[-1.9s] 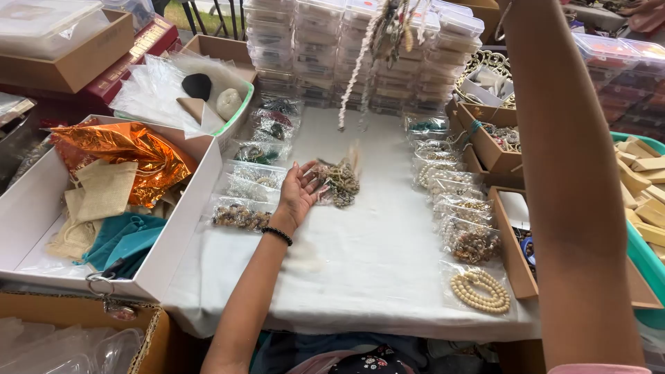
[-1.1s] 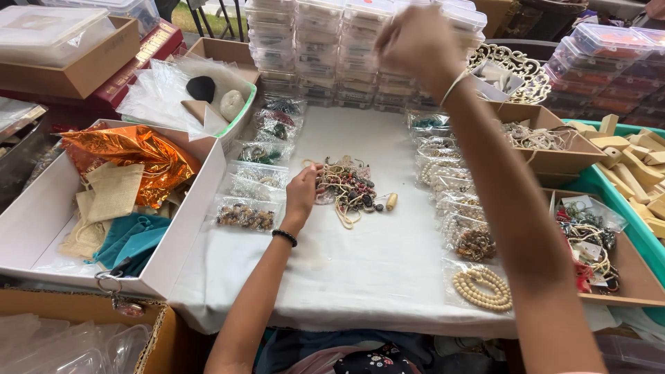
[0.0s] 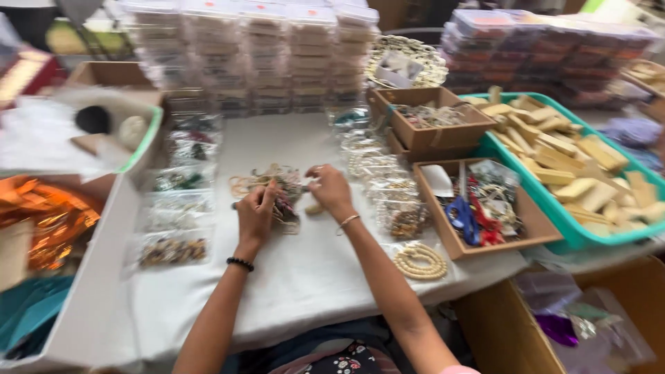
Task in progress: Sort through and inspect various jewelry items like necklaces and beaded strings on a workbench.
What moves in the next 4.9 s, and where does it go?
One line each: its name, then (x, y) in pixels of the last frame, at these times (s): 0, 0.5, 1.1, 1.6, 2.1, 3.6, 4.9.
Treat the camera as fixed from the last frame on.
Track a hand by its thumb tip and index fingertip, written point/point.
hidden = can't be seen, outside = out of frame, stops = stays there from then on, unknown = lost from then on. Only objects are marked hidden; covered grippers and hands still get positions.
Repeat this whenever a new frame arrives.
tangled bunch of beaded necklaces: (276, 195) (277, 207) (281, 220) stops
thin cream and gold bead strand: hidden hidden hidden (274, 189) (288, 190) (246, 188) (266, 207)
left hand: (272, 186)/(273, 201) (276, 208)/(272, 201) (271, 203)/(267, 197) (232, 179)/(242, 186) (266, 187)/(275, 190) (219, 175)/(231, 163) (248, 186)/(262, 187)
right hand: (311, 185)/(308, 178) (291, 202)/(284, 191) (296, 197)/(296, 187) (303, 177)/(297, 184) (305, 175)/(301, 184) (279, 202)/(276, 199) (282, 188)/(268, 200)

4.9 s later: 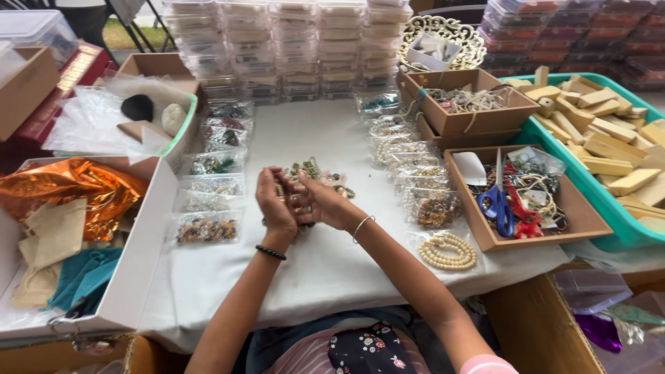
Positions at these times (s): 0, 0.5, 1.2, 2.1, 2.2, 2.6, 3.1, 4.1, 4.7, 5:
tangled bunch of beaded necklaces: (312, 187) (312, 187) (317, 224) (312, 228) (309, 229) stops
thin cream and gold bead strand: (285, 193) (314, 196) (271, 98) (247, 123) stops
green bead strand: (306, 168) (306, 168) hidden hidden hidden (295, 177) (337, 153) (327, 159) (300, 195) (282, 194)
left hand: (268, 172)/(281, 173) (258, 171)/(271, 163) (338, 236)/(343, 214) (316, 191)/(316, 194) (309, 181)/(312, 188) (275, 162)/(289, 171) (318, 186)/(323, 174) (299, 178)/(310, 180) (294, 178)/(320, 179) (271, 172)/(280, 170)
right hand: (301, 174)/(287, 186) (310, 174)/(319, 181) (269, 95)/(286, 107) (312, 160)/(307, 167) (314, 163)/(308, 172) (311, 183)/(305, 180) (355, 136)/(342, 132) (342, 134)/(330, 127) (304, 185)/(298, 182) (303, 169)/(301, 164)

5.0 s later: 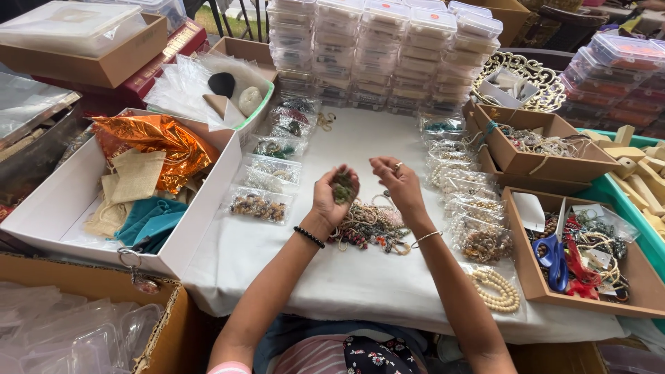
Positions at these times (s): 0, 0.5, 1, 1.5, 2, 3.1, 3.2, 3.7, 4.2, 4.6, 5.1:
tangled bunch of beaded necklaces: (370, 228) (370, 228) (375, 226) (367, 206) (369, 207) (369, 207) (369, 207) (369, 207) (369, 207) (369, 207) (375, 204)
green bead strand: (341, 190) (371, 193) (367, 113) (351, 112) stops
peach bead strand: hidden hidden hidden (369, 202) (357, 191) (390, 156) (371, 149) (310, 163) (366, 190) (403, 164) (383, 109)
left hand: (333, 168)/(343, 167) (333, 158)/(356, 164) (369, 225)/(361, 205) (356, 215)/(355, 204) (362, 174)/(362, 174) (365, 171)/(373, 182) (344, 156)/(350, 172) (304, 145)/(309, 150) (382, 181)/(380, 185) (353, 161)/(350, 159) (358, 209)/(356, 205)
right hand: (370, 171)/(368, 166) (370, 181)/(369, 188) (354, 114)/(362, 113) (353, 141)/(354, 138) (376, 181)/(369, 180) (420, 152)/(410, 150) (408, 155)/(400, 151) (362, 170)/(342, 164) (368, 176)/(342, 176) (408, 153)/(395, 144) (378, 117)/(382, 107)

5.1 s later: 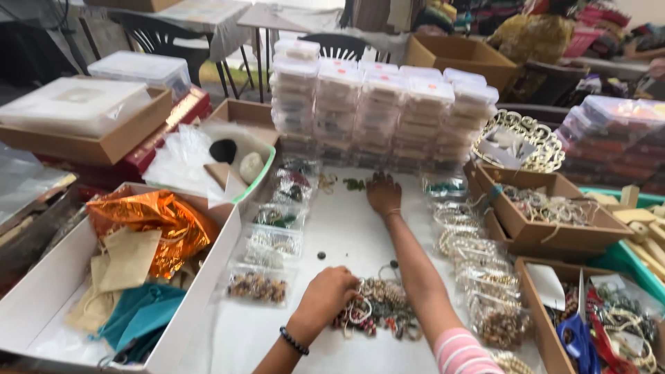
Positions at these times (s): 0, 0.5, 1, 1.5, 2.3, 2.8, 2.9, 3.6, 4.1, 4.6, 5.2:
tangled bunch of beaded necklaces: (376, 309) (359, 301) stops
beige bead strand: (356, 289) (346, 263) (340, 263) (344, 223) (323, 244) (347, 261) (361, 245) (405, 190) (387, 187) (394, 198) (394, 198)
white bead strand: (359, 310) (359, 310) (359, 310) (359, 310) (359, 310) (359, 310) (359, 310) (346, 299) (334, 284) (317, 257) (315, 191)
left hand: (357, 296)/(355, 290) (351, 235)/(355, 242) (307, 211)/(321, 214) (334, 232)/(353, 236) (312, 224)/(323, 218) (350, 228)/(359, 241) (349, 229)/(356, 242) (348, 293)/(343, 273) (349, 259)/(348, 256) (329, 222)/(329, 215) (285, 204)/(303, 207)
right hand: (375, 181)/(379, 171) (384, 187)/(376, 186) (349, 236)/(338, 238) (356, 185)/(348, 179) (328, 226)/(325, 212) (335, 245)/(337, 253) (354, 249)/(367, 251) (407, 180)/(405, 176) (382, 194)/(379, 189) (336, 234)/(327, 226) (317, 164)/(317, 160)

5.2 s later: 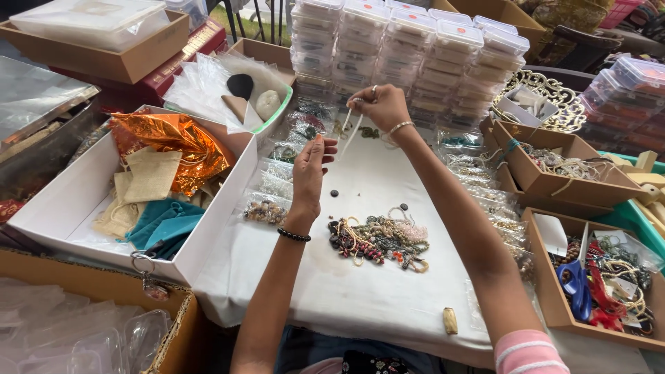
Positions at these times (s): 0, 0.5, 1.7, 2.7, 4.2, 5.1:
white bead strand: (351, 127) (344, 174) (344, 170) (366, 157) (364, 187) (357, 178)
left hand: (318, 139)/(335, 145) (317, 139)/(332, 144) (335, 157)/(330, 146) (343, 155)/(345, 147) (357, 158)/(372, 165) (344, 159)/(355, 157)
right hand: (350, 104)/(350, 100) (347, 170)/(344, 168) (344, 161)/(350, 159) (392, 156)/(391, 150) (370, 174)/(371, 167) (373, 171)/(372, 156)

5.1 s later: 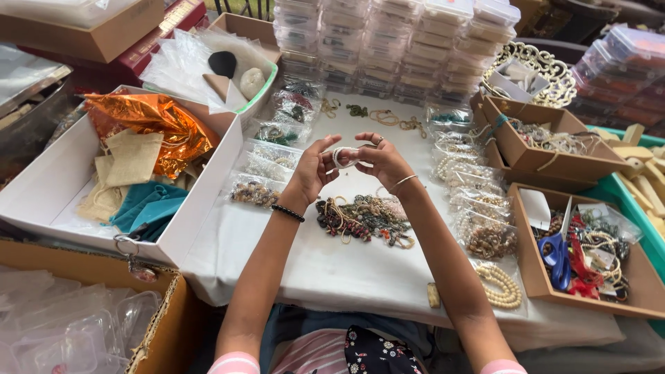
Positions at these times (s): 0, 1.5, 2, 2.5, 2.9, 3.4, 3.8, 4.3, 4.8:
white bead strand: (342, 158) (317, 125) stops
pale pink bead strand: (395, 208) (396, 196) (394, 196) (412, 170) (397, 176) (396, 177) (394, 163) (383, 157) (403, 139)
left hand: (328, 138)/(340, 137) (384, 200)/(386, 193) (369, 179)/(366, 180) (386, 166)/(389, 181) (383, 166)/(387, 177) (361, 149)/(361, 166) (356, 164)/(347, 163) (370, 152)/(379, 181) (368, 152)/(371, 181)
right hand: (357, 150)/(357, 136) (396, 209)/(396, 201) (396, 202)/(396, 196) (431, 149)/(424, 150) (413, 149)/(406, 150) (419, 150)/(416, 146) (422, 153)/(419, 142) (419, 154)/(407, 126) (477, 127)/(461, 96)

